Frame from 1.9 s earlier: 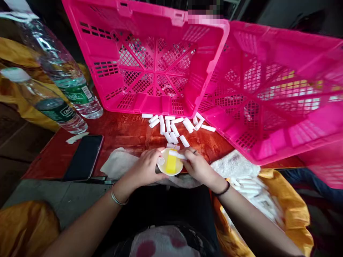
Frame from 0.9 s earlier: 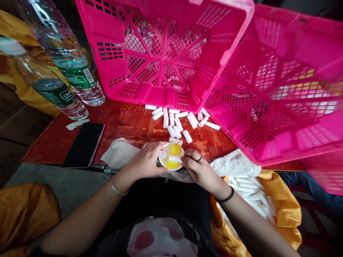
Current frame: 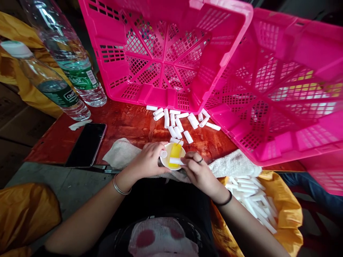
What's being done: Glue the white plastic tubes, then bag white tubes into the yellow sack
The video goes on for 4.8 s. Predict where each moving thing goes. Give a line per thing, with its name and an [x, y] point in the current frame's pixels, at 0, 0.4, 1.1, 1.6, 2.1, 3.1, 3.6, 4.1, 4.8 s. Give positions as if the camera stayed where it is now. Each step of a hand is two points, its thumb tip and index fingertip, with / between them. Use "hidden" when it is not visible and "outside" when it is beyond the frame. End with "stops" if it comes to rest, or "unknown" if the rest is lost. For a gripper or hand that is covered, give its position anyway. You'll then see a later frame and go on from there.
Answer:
thin wooden stick: hidden hidden hidden hidden hidden [178, 142] [179, 142] [193, 152] [184, 166]
white plastic tube: [178, 161] [190, 153] [200, 176] [266, 201] hidden hidden hidden hidden hidden
white plastic tube cap: [163, 154] [172, 149] [192, 178] [250, 193] hidden hidden hidden hidden hidden
left hand: [169, 170]/[167, 152] [170, 153]/[172, 148] [197, 173]/[190, 184] [174, 173]/[174, 141] [169, 168]/[170, 137] [169, 170]/[168, 137] [170, 170]/[170, 139] [169, 170]/[169, 137] [168, 167]/[168, 136]
right hand: [184, 166]/[179, 162] [195, 154]/[193, 150] [206, 165]/[208, 177] [267, 193]/[265, 206] [178, 143]/[173, 137] [180, 139]/[179, 143] [183, 138]/[180, 142] [202, 150]/[197, 153] [195, 166]/[192, 171]

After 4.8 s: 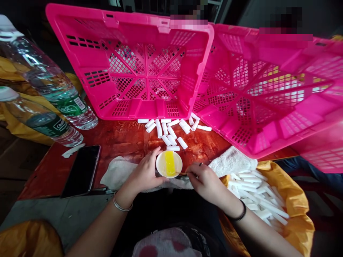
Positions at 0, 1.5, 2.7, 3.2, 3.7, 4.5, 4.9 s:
thin wooden stick: [182, 173] [172, 150] stops
white plastic tube: hidden [194, 148] [174, 156] [175, 156] [183, 154] [201, 186] hidden
white plastic tube cap: hidden [150, 142] [159, 162] [160, 162] [156, 157] [191, 189] hidden
left hand: [167, 178]/[162, 146] [150, 145]/[152, 140] [169, 181]/[164, 156] [168, 181]/[164, 156] [166, 170]/[159, 155] [198, 192]/[191, 198] [168, 151]/[175, 142]
right hand: [192, 172]/[190, 178] [198, 149]/[199, 149] [180, 159]/[175, 157] [180, 158]/[176, 155] [187, 160]/[182, 158] [203, 177]/[200, 186] [239, 166]/[245, 170]

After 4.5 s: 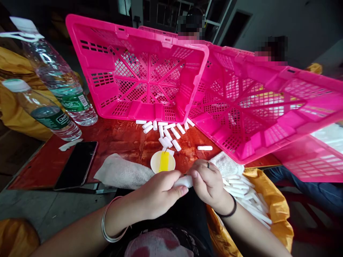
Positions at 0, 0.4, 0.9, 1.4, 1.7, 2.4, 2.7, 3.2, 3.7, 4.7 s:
white plastic tube: [205, 148] [205, 148] [187, 152] [169, 158] [169, 157] [169, 158] [171, 158] [178, 158] [189, 177] hidden
white plastic tube cap: hidden hidden [149, 145] [155, 161] [154, 160] [154, 160] [155, 159] [161, 159] [178, 177] hidden
white plastic tube cap: hidden hidden hidden [161, 144] [161, 144] [161, 144] [161, 144] [161, 144] [161, 144] [149, 146]
left hand: [185, 186]/[180, 192] [162, 149]/[169, 142] [147, 146]/[149, 145] [160, 181]/[160, 154] [160, 179]/[159, 155] [160, 179]/[158, 155] [160, 174]/[157, 157] [159, 161]/[162, 156] [180, 182]/[177, 183] [148, 149]/[150, 146]
right hand: [190, 171]/[187, 180] [226, 168]/[230, 172] [191, 155]/[186, 147] [173, 161]/[168, 155] [174, 162]/[169, 158] [173, 162]/[169, 158] [177, 165]/[172, 161] [183, 160]/[180, 156] [191, 173]/[186, 175] [162, 128]/[159, 127]

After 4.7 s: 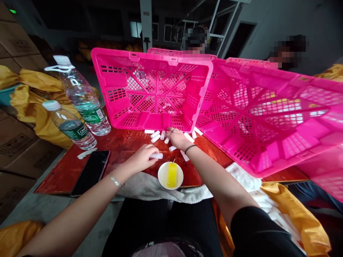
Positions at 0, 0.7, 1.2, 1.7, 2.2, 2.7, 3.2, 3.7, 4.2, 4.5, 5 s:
white plastic tube: [167, 140] [176, 171] [177, 171] [177, 172] [182, 170] [184, 173] [195, 189] hidden hidden hidden hidden
white plastic tube cap: [156, 156] [157, 170] [161, 171] [161, 170] [161, 168] [174, 174] [187, 189] hidden hidden hidden hidden
white plastic tube: hidden hidden hidden hidden hidden hidden hidden [189, 140] [179, 168] [178, 172] [177, 173]
white plastic tube cap: hidden hidden hidden hidden hidden hidden hidden [175, 144] [158, 158] [161, 170] [160, 169]
left hand: [156, 159]/[158, 156] [164, 186]/[161, 169] [167, 193]/[165, 168] [167, 190]/[165, 168] [167, 180]/[163, 167] [172, 176]/[173, 169] [191, 194]/[189, 193] [174, 142]/[174, 145] [158, 161]/[159, 158] [167, 192]/[167, 162] [167, 189]/[165, 164]
right hand: [169, 138]/[166, 137] [181, 174]/[176, 170] [181, 176]/[177, 170] [181, 175]/[177, 172] [185, 174]/[183, 169] [188, 162]/[187, 176] [204, 177]/[205, 193] [190, 143]/[191, 143] [185, 174]/[180, 165] [182, 176]/[178, 170] [182, 178]/[178, 176]

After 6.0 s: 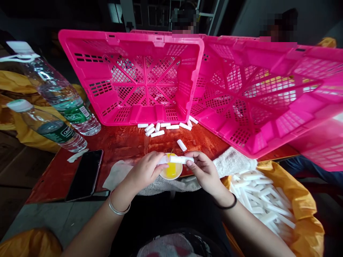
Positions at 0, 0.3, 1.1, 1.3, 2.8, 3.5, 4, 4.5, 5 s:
white plastic tube: [182, 160] [181, 164] [235, 171] hidden hidden hidden hidden hidden hidden
white plastic tube cap: [163, 159] [169, 165] [220, 172] hidden hidden hidden hidden hidden hidden
white plastic tube: hidden hidden hidden hidden [177, 167] [177, 168] [174, 169] [179, 163] [182, 176]
white plastic tube cap: hidden hidden hidden [142, 127] [160, 165] [160, 165] [160, 165] [163, 164] [175, 178]
left hand: [165, 163]/[166, 157] [165, 167]/[167, 161] [168, 163]/[168, 149] [143, 132]/[145, 131] [169, 183]/[164, 160] [169, 183]/[164, 161] [169, 183]/[163, 161] [162, 165]/[166, 158] [182, 181]/[177, 186]
right hand: [187, 161]/[186, 158] [182, 162]/[180, 161] [237, 162]/[244, 173] [219, 146]/[224, 151] [181, 171]/[178, 165] [180, 170]/[178, 167] [181, 174]/[176, 173] [182, 164]/[181, 161] [182, 163]/[189, 175]

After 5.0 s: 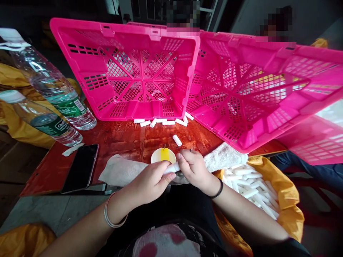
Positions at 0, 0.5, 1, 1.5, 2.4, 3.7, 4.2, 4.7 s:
white plastic tube: hidden hidden [176, 123] [168, 161] [170, 164] [176, 166] hidden hidden
white plastic tube cap: [145, 124] [146, 123] [139, 137] [157, 161] [155, 160] [169, 169] hidden hidden
white plastic tube: [139, 121] [139, 121] [139, 121] [139, 121] [139, 121] [139, 121] [139, 121] [140, 131]
left hand: [175, 172]/[171, 177] [143, 125]/[146, 124] [136, 140]/[139, 139] [165, 178]/[159, 156] [163, 175]/[157, 156] [173, 168]/[170, 177] [141, 126]/[144, 121] [138, 135]/[138, 134]
right hand: [176, 155]/[182, 167] [198, 143]/[199, 145] [177, 129]/[176, 125] [176, 164]/[168, 160] [174, 167]/[170, 162] [174, 154]/[181, 165] unknown

